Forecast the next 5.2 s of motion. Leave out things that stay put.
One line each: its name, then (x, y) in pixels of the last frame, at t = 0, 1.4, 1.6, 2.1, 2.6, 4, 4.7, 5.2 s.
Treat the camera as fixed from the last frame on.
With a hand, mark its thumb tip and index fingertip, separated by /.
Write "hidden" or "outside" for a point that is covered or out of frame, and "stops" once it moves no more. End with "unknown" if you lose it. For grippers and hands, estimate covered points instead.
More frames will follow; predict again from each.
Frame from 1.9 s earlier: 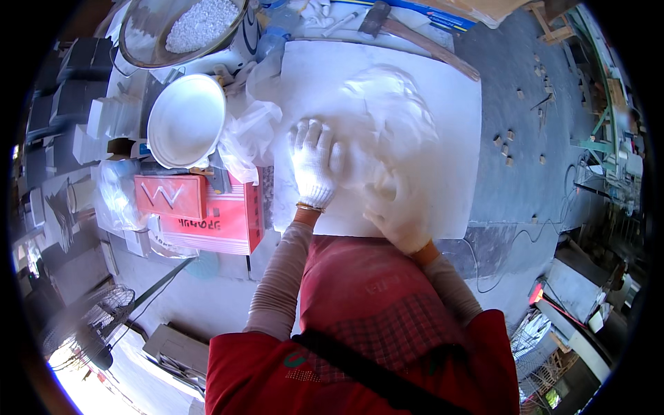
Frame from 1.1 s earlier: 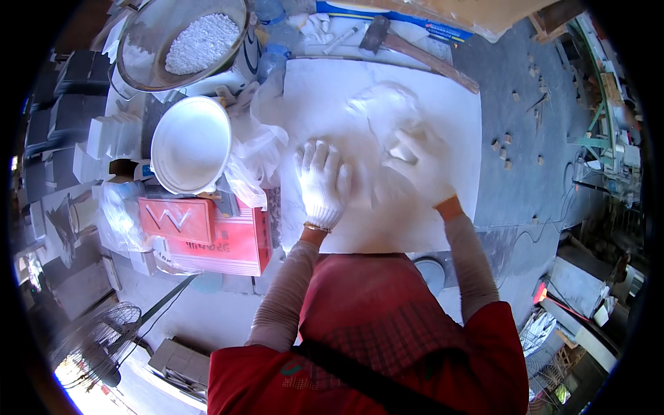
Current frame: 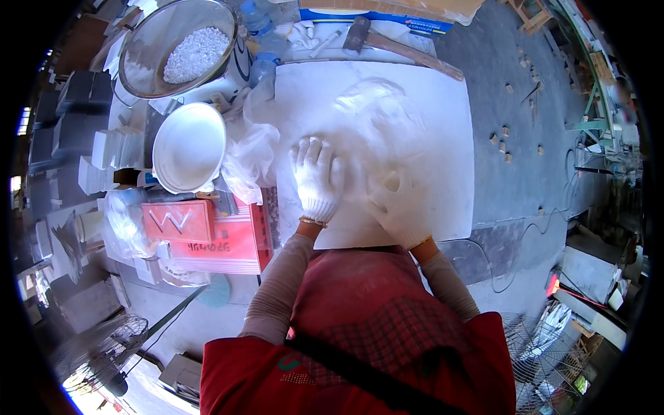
white rectangular block: (390, 185) (382, 157) (408, 145) (400, 123) (398, 125) (388, 122) (372, 156) (372, 151)
pile of white powder: (380, 120) (368, 113) stops
left hand: (337, 163)/(328, 147) (324, 156)/(321, 141) stops
right hand: (375, 196)/(377, 178) (368, 165)/(376, 132) (391, 149)/(405, 120) (381, 132)/(393, 107) (381, 130)/(392, 108) (364, 132)/(371, 112) (358, 159)/(364, 136) (358, 154)/(363, 127)

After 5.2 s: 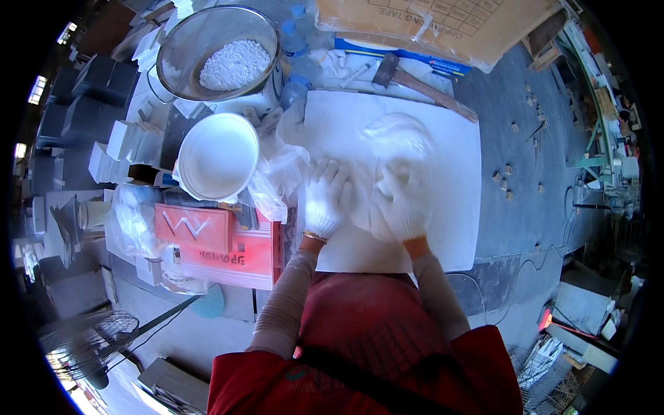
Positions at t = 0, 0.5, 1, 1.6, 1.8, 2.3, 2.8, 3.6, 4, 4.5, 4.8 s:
white rectangular block: (391, 185) (352, 157) (393, 157) (387, 162) (342, 169) (385, 160) (390, 168) (405, 157) (391, 173) (392, 171) (392, 180)
left hand: (347, 184)/(345, 174) (334, 184)/(331, 161) (338, 184)/(340, 164) (331, 186)/(334, 162) (322, 185)/(321, 160) (327, 184)/(330, 161) (372, 196)/(366, 175) (380, 208)/(388, 190) (355, 204)/(359, 186) (342, 196)/(341, 179) (336, 201)/(339, 183)
right hand: (377, 186)/(385, 162) (343, 173)/(342, 147) (380, 168)/(386, 144) (369, 174)/(375, 148) (342, 184)/(336, 161) (374, 177)/(372, 151) (377, 178)/(381, 154) (389, 166)/(403, 137) (375, 181)/(386, 157) (376, 179)/(385, 153) (375, 187)/(386, 160)

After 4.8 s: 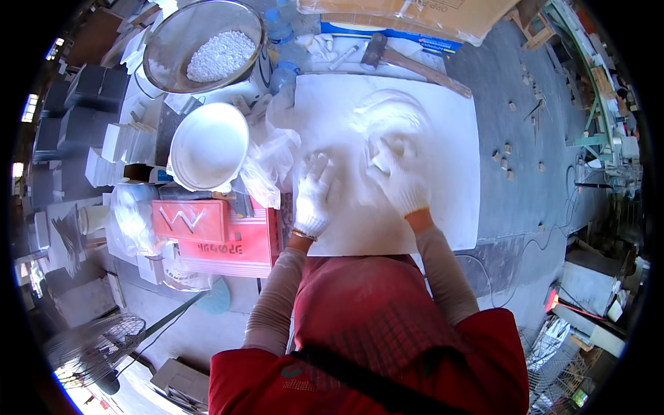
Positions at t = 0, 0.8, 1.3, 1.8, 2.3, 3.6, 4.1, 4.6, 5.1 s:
white rectangular block: (388, 159) (367, 179) (375, 167) (377, 153) (348, 200) (362, 163) (371, 164) (334, 142) (360, 147)
pile of white powder: (389, 124) (390, 133) (390, 126) (390, 125) (387, 140) (387, 126) stops
left hand: (333, 183)/(334, 164) (332, 181)/(337, 161) (332, 179)/(339, 161) (333, 181)/(339, 162) (318, 184)/(327, 160) (318, 183)/(319, 155) (315, 180)/(316, 153) (310, 180)/(303, 151) (314, 181)/(313, 152)
right hand: (371, 167)/(381, 139) (353, 193)/(356, 164) (363, 178)/(363, 153) (364, 165)/(368, 139) (339, 210)/(334, 184) (349, 174)/(344, 149) (358, 174)/(357, 147) (323, 158)/(321, 133) (347, 163)/(343, 138)

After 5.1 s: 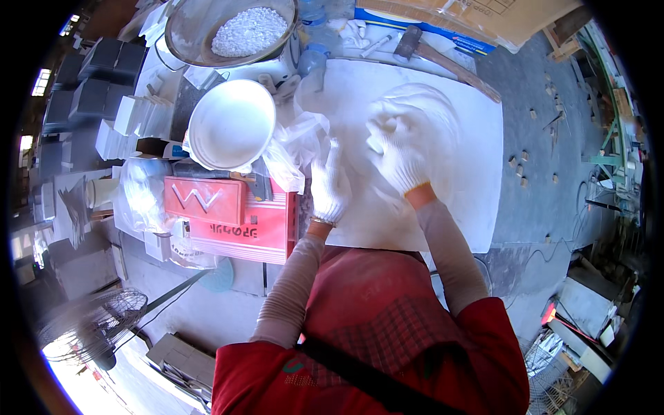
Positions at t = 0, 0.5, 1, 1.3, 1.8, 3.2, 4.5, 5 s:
white rectangular block: (384, 139) (389, 135) (375, 162) (357, 125) (393, 150) (385, 176) (426, 193) (418, 159)
left hand: (334, 169)/(336, 140) (337, 166)/(339, 138) (332, 169)/(334, 141) (332, 166)/(331, 136) (336, 166)/(336, 137) (333, 168)/(342, 145) (339, 170)/(350, 146) (340, 166)/(351, 146)
right hand: (369, 154)/(368, 128) (374, 150)/(377, 123) (362, 178)/(360, 150) (347, 141)/(342, 117) (380, 168)/(376, 143) (372, 191)/(366, 168) (416, 203)/(416, 182) (406, 169)/(406, 143)

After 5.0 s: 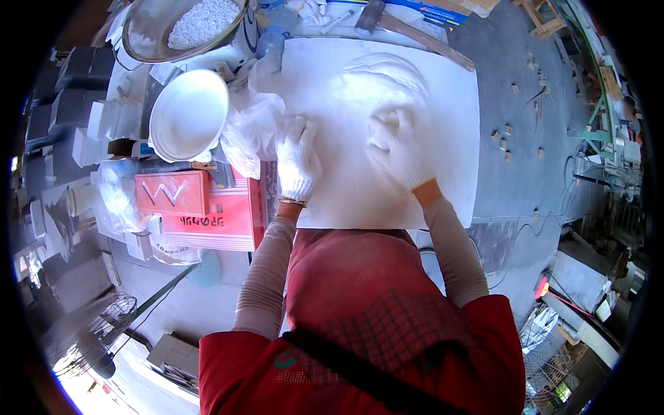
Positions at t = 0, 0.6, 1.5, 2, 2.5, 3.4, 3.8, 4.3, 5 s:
white rectangular block: (386, 135) (382, 179) (366, 178) (392, 139) (434, 173) (457, 194) stops
pile of white powder: (384, 91) (379, 100) (378, 100) (375, 93) (379, 98) (382, 110) (387, 100) (381, 99) (370, 94)
left hand: (304, 148)/(314, 126) (309, 151)/(315, 129) (300, 153)/(310, 128) (309, 145)/(308, 122) (392, 114)/(377, 85) (354, 192)/(368, 155) (380, 141)/(394, 106) (412, 144)/(420, 113) (422, 117)/(428, 94)
right hand: (374, 146)/(372, 119) (374, 191)/(366, 174) (357, 193)/(344, 170) (373, 132)/(378, 102) (432, 159)/(438, 136) (461, 177)/(471, 161) (461, 170)/(468, 155) (460, 170)/(467, 153) (470, 183)/(472, 164)

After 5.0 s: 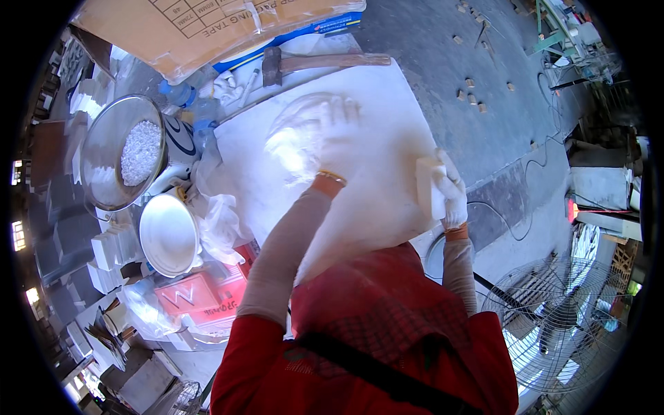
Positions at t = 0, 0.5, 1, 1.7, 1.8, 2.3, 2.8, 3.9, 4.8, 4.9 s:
white rectangular block: (428, 187) (377, 144) (394, 99) (400, 100) stops
pile of white powder: (307, 140) (318, 140) (319, 135) (312, 142) (314, 153) (308, 161) (305, 167) (311, 174) (312, 178) (312, 171)
left hand: (366, 134)/(361, 109) (276, 141)/(261, 123) (285, 124)/(281, 108) (314, 147)/(311, 115) (317, 157)/(309, 125) (267, 157)/(255, 138) (279, 151)/(272, 130) (315, 165)/(304, 148) (294, 159)/(284, 139) (290, 160)/(280, 142)
right hand: (434, 178)/(432, 155) (367, 151)/(366, 124) (366, 109)/(368, 84) (316, 110)/(303, 108) (314, 128)/(303, 122) (283, 98)/(273, 97) (335, 124)/(325, 110) (313, 153)/(303, 138) (324, 147)/(322, 115) (332, 151)/(334, 122)

